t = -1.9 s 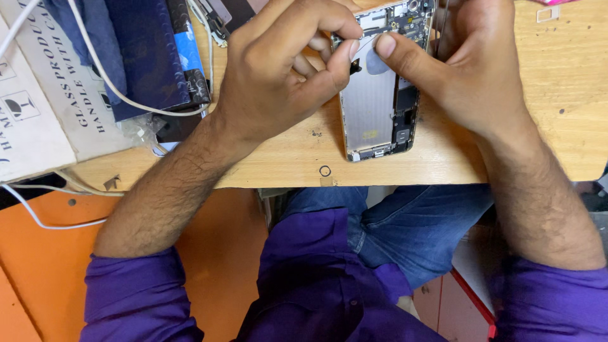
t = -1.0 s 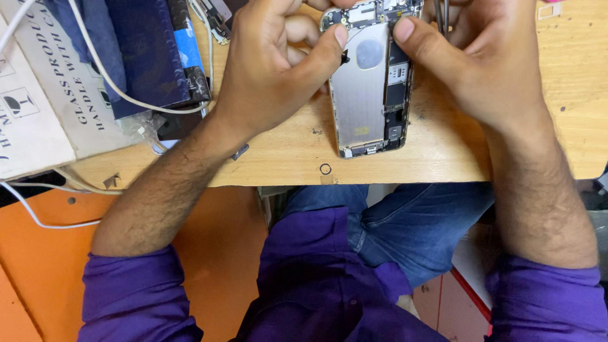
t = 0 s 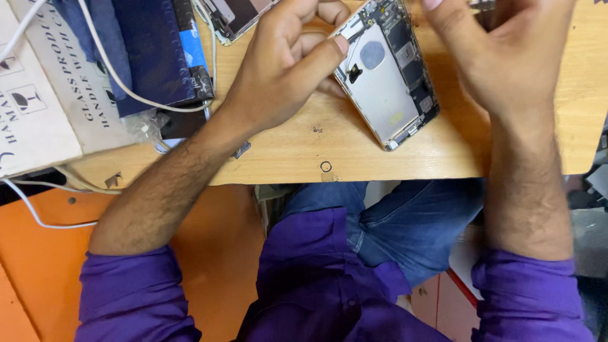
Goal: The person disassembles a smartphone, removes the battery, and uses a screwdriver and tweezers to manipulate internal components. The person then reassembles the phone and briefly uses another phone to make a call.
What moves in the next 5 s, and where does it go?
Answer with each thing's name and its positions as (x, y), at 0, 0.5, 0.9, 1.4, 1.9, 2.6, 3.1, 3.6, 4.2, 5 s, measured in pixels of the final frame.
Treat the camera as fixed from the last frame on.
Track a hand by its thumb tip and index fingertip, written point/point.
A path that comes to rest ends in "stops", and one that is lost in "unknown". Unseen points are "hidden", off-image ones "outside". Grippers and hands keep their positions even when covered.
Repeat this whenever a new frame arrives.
opened silver phone chassis: (385, 74) (383, 77) (386, 76) (389, 84) (391, 89) (391, 89) (388, 94) (388, 98) (386, 98) (381, 111)
metal tweezers: (437, 59) (437, 88) (427, 97) (424, 94) (420, 109) (416, 113) (414, 124) (411, 129) (410, 128) (412, 108)
left hand: (341, 44)/(351, 26) (340, 57)/outside (345, 60)/(367, 1) (351, 66)/(367, 12) (357, 72)/(372, 17) (354, 75)/(383, 10) (355, 78)/(384, 18) (362, 76)/(381, 31) (362, 74)/(383, 29) (352, 70)/(364, 40)
right hand: (448, 15)/(454, 5) (410, 94)/(430, 78) (422, 90)/(425, 77) (414, 89)/(420, 78) (412, 88)/(417, 79) (412, 91)/(409, 68) (399, 92)/(405, 75) (397, 96)/(407, 79) (398, 94)/(405, 82) (402, 101)/(407, 89)

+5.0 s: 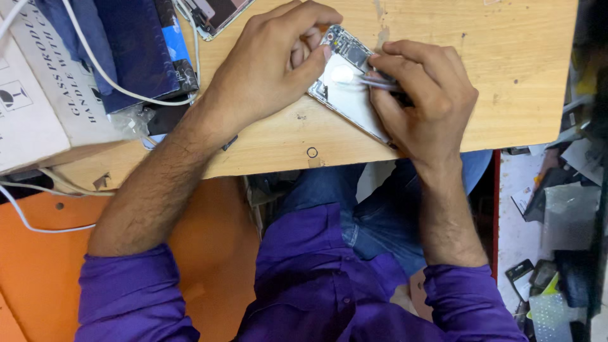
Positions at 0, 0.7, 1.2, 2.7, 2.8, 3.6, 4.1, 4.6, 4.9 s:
opened silver phone chassis: (359, 87) (365, 100) (358, 101) (358, 101) (355, 101) (367, 95) stops
metal tweezers: (389, 85) (450, 71) (445, 66) stops
black smartphone in brown case: hidden hidden hidden hidden hidden (408, 246) outside (539, 106) (529, 72)
left hand: (327, 49)/(336, 17) (322, 44)/(332, 26) (334, 51)/(333, 29) (329, 56)/(330, 36) (326, 56)/(328, 38) (330, 35)/(330, 27) (303, 11)/(305, 11) (311, 21)/(296, 18) (320, 20)/(299, 20)
right hand: (378, 75)/(381, 62) (468, 93)/(468, 83) (474, 253)/(475, 246) (376, 217)/(382, 217) (375, 220)/(378, 215) (411, 276)/(408, 250) outside outside/(539, 68) (602, 88)/(529, 36)

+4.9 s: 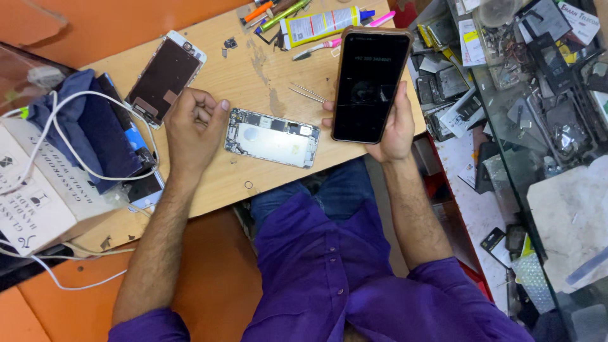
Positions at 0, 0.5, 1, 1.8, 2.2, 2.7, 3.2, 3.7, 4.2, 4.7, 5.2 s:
black smartphone in brown case: (371, 85) (361, 92) (361, 94) (370, 99) (361, 91) (139, 155) outside (57, 202) stops
left hand: (226, 102)/(212, 107) (224, 98)/(207, 100) (223, 98)/(208, 102) (221, 98)/(208, 98) (222, 95)/(209, 104) (244, 103)/(231, 100) (217, 98)/(209, 96) (217, 104)/(210, 107) (251, 96)/(247, 97) (222, 81)/(223, 80) (256, 104)/(248, 99)
right hand: (408, 82)/(353, 68) (398, 89)/(348, 69) (397, 86)/(343, 73) (405, 94)/(350, 68) (395, 87)/(353, 73) (151, 110)/(140, 104) outside/(4, 134) (282, 161)/(283, 123) (297, 158)/(300, 138) (282, 127)/(283, 112) (286, 119)/(286, 107)

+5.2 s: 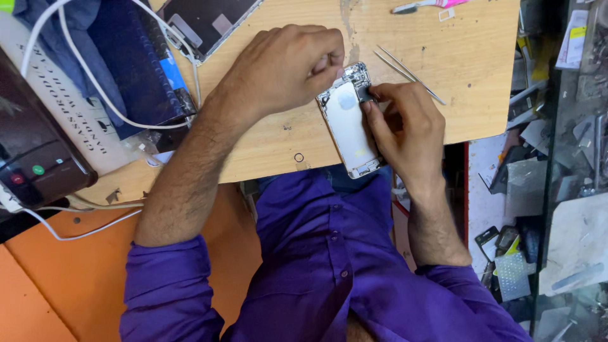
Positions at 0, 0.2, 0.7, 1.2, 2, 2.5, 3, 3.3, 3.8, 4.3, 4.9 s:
opened silver phone chassis: (352, 121) (356, 122) (357, 127) (355, 126) (356, 130) (355, 135) (355, 137) (355, 138) (356, 140) (354, 142) (358, 158)
left hand: (337, 72)/(328, 62) (337, 82)/(332, 68) (332, 84)/(332, 74) (327, 89)/(336, 78) (327, 95)/(332, 89) (318, 132)/(325, 102) (324, 134)/(329, 110) (327, 136)/(330, 112) (329, 134)/(328, 108) (329, 136)/(329, 104) (353, 168)/(345, 127)
right hand: (367, 103)/(375, 89) (364, 108)/(368, 95) (366, 107)/(378, 96) (365, 106)/(376, 97) (368, 110)/(378, 107) (366, 110)/(377, 110) (365, 116)/(370, 107) (363, 114)/(366, 107) (364, 122)/(369, 111) (363, 127)/(368, 118) (363, 147)/(374, 137)

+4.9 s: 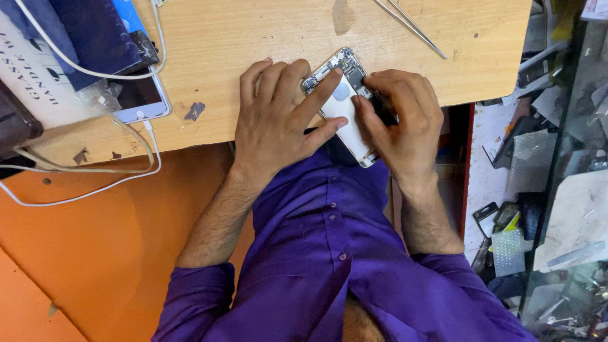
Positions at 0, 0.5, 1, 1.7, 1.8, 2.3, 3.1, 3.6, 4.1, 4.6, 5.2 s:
opened silver phone chassis: (351, 107) (353, 105) (354, 106) (353, 103) (347, 102) (345, 101) (342, 104) (337, 100) (338, 90) (333, 90) (330, 90)
metal tweezers: (411, 25) (411, 25) (411, 25) (411, 25) (411, 25) (411, 25) (411, 25) (430, 56) (461, 154) (419, 160) (333, 114)
left hand: (346, 122)/(338, 72) (341, 117)/(340, 69) (338, 113)/(341, 68) (340, 109)/(322, 62) (341, 106)/(328, 63) (338, 84)/(334, 50) (334, 73)/(325, 48) (330, 66)/(314, 51) (316, 70)/(304, 45) (311, 54)/(301, 50) (307, 53)/(299, 48)
right hand: (358, 98)/(371, 84) (363, 98)/(374, 88) (364, 97)/(371, 85) (359, 90)/(379, 75) (359, 92)/(377, 75) (361, 88)/(377, 66) (390, 67)/(403, 57) (451, 71)/(453, 69) (497, 139)/(472, 141) (399, 154)/(420, 143) (334, 102)/(337, 97)

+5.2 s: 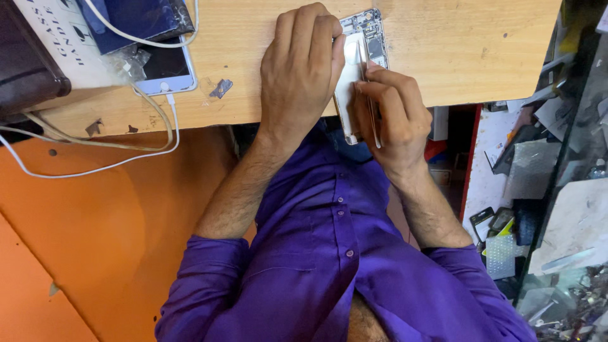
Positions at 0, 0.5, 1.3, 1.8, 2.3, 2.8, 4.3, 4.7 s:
metal tweezers: (371, 93) (369, 89) (369, 80) (374, 80) (372, 74) (380, 75) (379, 70) (375, 69)
right hand: (359, 89)/(365, 82) (357, 75)/(367, 83) (350, 81)/(365, 79) (363, 83)/(369, 78) (373, 88)/(370, 78) (376, 86)/(383, 83) stops

